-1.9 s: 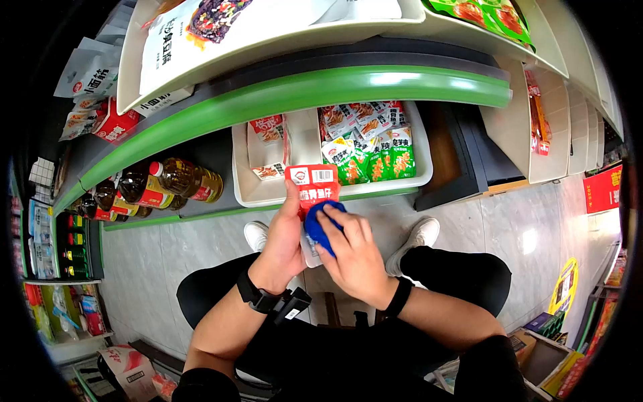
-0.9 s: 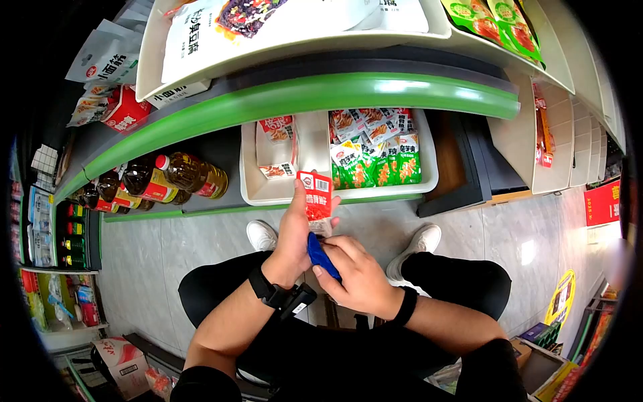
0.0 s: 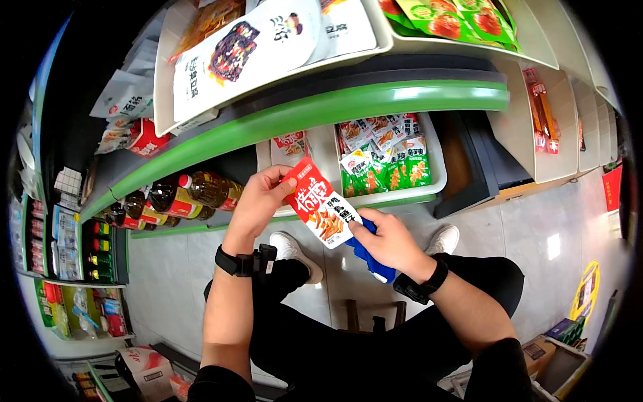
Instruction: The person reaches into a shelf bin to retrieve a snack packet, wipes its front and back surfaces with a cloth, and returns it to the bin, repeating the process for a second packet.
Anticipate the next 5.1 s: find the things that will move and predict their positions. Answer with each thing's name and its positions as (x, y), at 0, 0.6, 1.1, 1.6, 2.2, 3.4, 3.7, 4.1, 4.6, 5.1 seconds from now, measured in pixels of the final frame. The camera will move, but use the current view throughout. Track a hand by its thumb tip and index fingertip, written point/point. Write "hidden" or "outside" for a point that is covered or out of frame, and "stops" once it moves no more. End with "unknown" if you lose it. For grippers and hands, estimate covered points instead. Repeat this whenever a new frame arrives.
blue cloth: (373, 256) (363, 232) (364, 233) (360, 233) (359, 231) (368, 234) (372, 237) (383, 227) (424, 185) (387, 206)
red and white snack packet: hidden hidden hidden hidden hidden hidden hidden (359, 133) (369, 172) (350, 218)
left hand: (294, 180)/(300, 174) (268, 131)/(265, 126) (275, 132)/(272, 126) (278, 134)/(273, 129) (292, 139)/(286, 136) (340, 142)/(340, 134) (336, 137)/(337, 130) (346, 121)/(344, 112) (336, 183)/(341, 168) (340, 255)/(346, 217)
right hand: (350, 225)/(350, 221) (353, 233)/(355, 221) (355, 235)/(357, 223) (352, 237)/(355, 225) (353, 234)/(355, 222) (360, 238)/(362, 222) (366, 240)/(368, 224) (376, 231)/(378, 212) (407, 176)/(424, 165) (363, 207)/(371, 192)

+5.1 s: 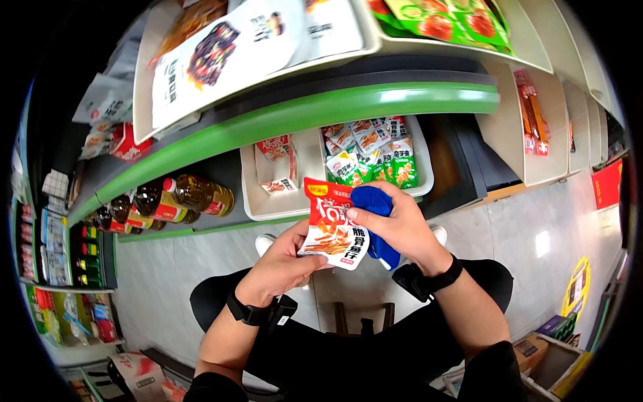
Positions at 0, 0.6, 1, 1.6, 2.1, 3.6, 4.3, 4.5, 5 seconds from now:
blue cloth: (373, 211) (352, 208) (307, 233) (320, 210) (343, 205) (345, 205) (359, 202) (376, 190) (344, 204)
red and white snack packet: (335, 224) (300, 232) (321, 242) (324, 248) (327, 244) (331, 241) (330, 236) (323, 230) (331, 238)
left hand: (325, 261)/(330, 222) (291, 223)/(302, 215) (333, 252)/(339, 220) (327, 238)/(329, 210) (324, 240)/(331, 221) (327, 233)/(331, 213) (327, 229)/(329, 207) (318, 222)/(321, 202) (327, 231)/(329, 205)
right hand: (348, 213)/(356, 196) (337, 212)/(356, 191) (313, 260)/(297, 233) (326, 243)/(314, 209) (341, 211)/(341, 190) (346, 217)/(346, 194) (356, 204)/(358, 190) (374, 192)/(378, 174) (344, 215)/(344, 188)

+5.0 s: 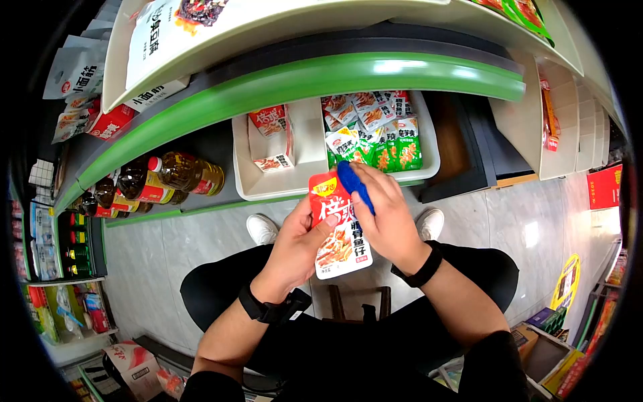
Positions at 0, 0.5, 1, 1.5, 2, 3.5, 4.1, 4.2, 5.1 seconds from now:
blue cloth: (354, 185) (329, 197) (357, 197) (325, 225) (335, 193) (318, 261) (316, 241) (321, 242) (322, 212)
red and white snack packet: (339, 223) (329, 232) (323, 220) (324, 228) (322, 225) (304, 213) (311, 213) (314, 214) (302, 206)
left hand: (335, 215)/(336, 186) (306, 195)/(332, 189) (295, 186)/(327, 184) (296, 191)/(326, 184) (297, 185)/(335, 181) (272, 176)/(292, 160) (279, 177)/(301, 159) (282, 175)/(303, 159) (270, 171)/(292, 150)
right hand: (354, 197)/(355, 167) (336, 234)/(327, 193) (352, 225)/(353, 180) (324, 264)/(313, 233) (333, 229)/(331, 194) (328, 281)/(321, 263) (327, 270)/(315, 250) (330, 261)/(321, 243) (324, 251)/(320, 224)

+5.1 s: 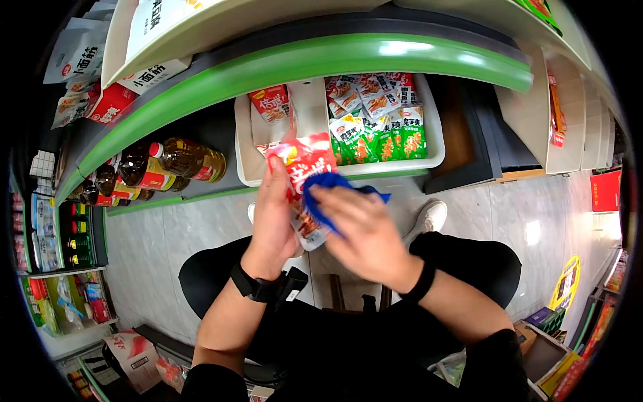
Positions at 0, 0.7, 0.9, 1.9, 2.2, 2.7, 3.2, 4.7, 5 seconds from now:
blue cloth: (325, 197) (380, 195) (331, 193) (349, 234) (320, 226) (348, 227) (314, 221) (329, 196) (343, 173)
red and white snack packet: (303, 190) (296, 176) (309, 180) (330, 180) (315, 181) (307, 182) (314, 191) (351, 181) (333, 209)
left hand: (272, 152)/(295, 133) (249, 153)/(274, 141) (271, 158)/(302, 148) (324, 178)/(303, 150) (284, 168)/(322, 154) (277, 159)/(326, 153) (275, 164)/(328, 158) (350, 223)/(352, 184) (338, 219)/(338, 172)
right hand: (325, 237)/(322, 209) (389, 186)/(385, 178) (335, 228)/(332, 202) (332, 219)/(344, 202) (316, 262)/(313, 214) (349, 227)/(344, 198) (328, 255)/(312, 236) (338, 235)/(318, 210) (349, 212)/(337, 180)

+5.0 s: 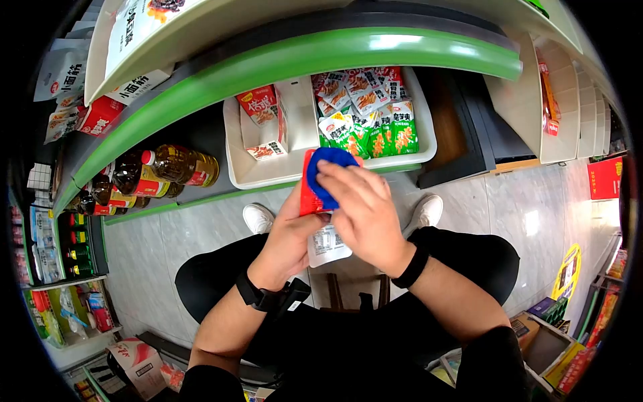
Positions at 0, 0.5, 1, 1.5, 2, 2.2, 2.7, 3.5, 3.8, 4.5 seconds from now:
blue cloth: (329, 172) (368, 162) (367, 173) (338, 181) (334, 169) (322, 183) (315, 223) (332, 167) (359, 183) (358, 199)
red and white snack packet: (321, 209) (316, 198) (318, 202) (313, 200) (320, 209) (322, 220) (316, 201) (323, 210) (303, 196) (324, 202)
left hand: (326, 219)/(325, 171) (314, 210)/(314, 164) (313, 210)/(318, 166) (292, 179)/(314, 165) (327, 211)/(325, 163) (299, 191)/(326, 168) (291, 176)/(323, 172) (306, 183)/(321, 168) (282, 171)/(305, 163) (305, 179)/(298, 159)
right hand: (337, 211)/(322, 180) (375, 176)/(366, 143) (373, 163)/(370, 140) (343, 214)/(332, 187) (342, 203)/(332, 170) (331, 225)/(314, 193) (324, 257)/(305, 243) (342, 200)/(330, 168) (368, 176)/(357, 156) (335, 198)/(327, 185)

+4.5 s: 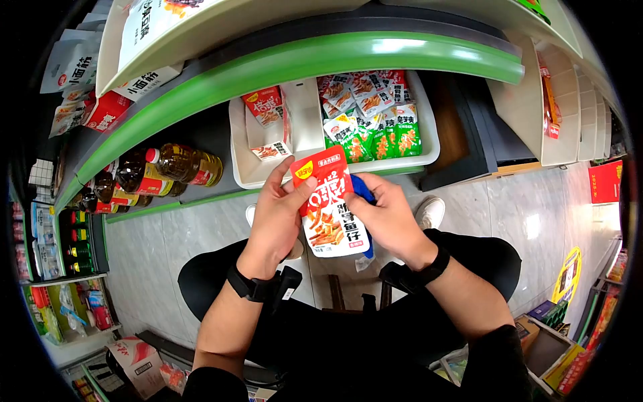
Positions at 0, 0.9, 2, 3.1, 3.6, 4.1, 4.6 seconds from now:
blue cloth: (364, 199) (332, 177) (360, 219) stops
red and white snack packet: (330, 202) (328, 218) (307, 178) hidden hidden hidden hidden
left hand: (311, 179)/(304, 159) (330, 207)/(333, 172) (281, 161)/(292, 148) (240, 95)/(238, 90) unknown
right hand: (341, 198)/(333, 185) (344, 215)/(324, 187) (339, 193)/(353, 191) (353, 190)/(359, 192) (352, 195)/(360, 198) unknown

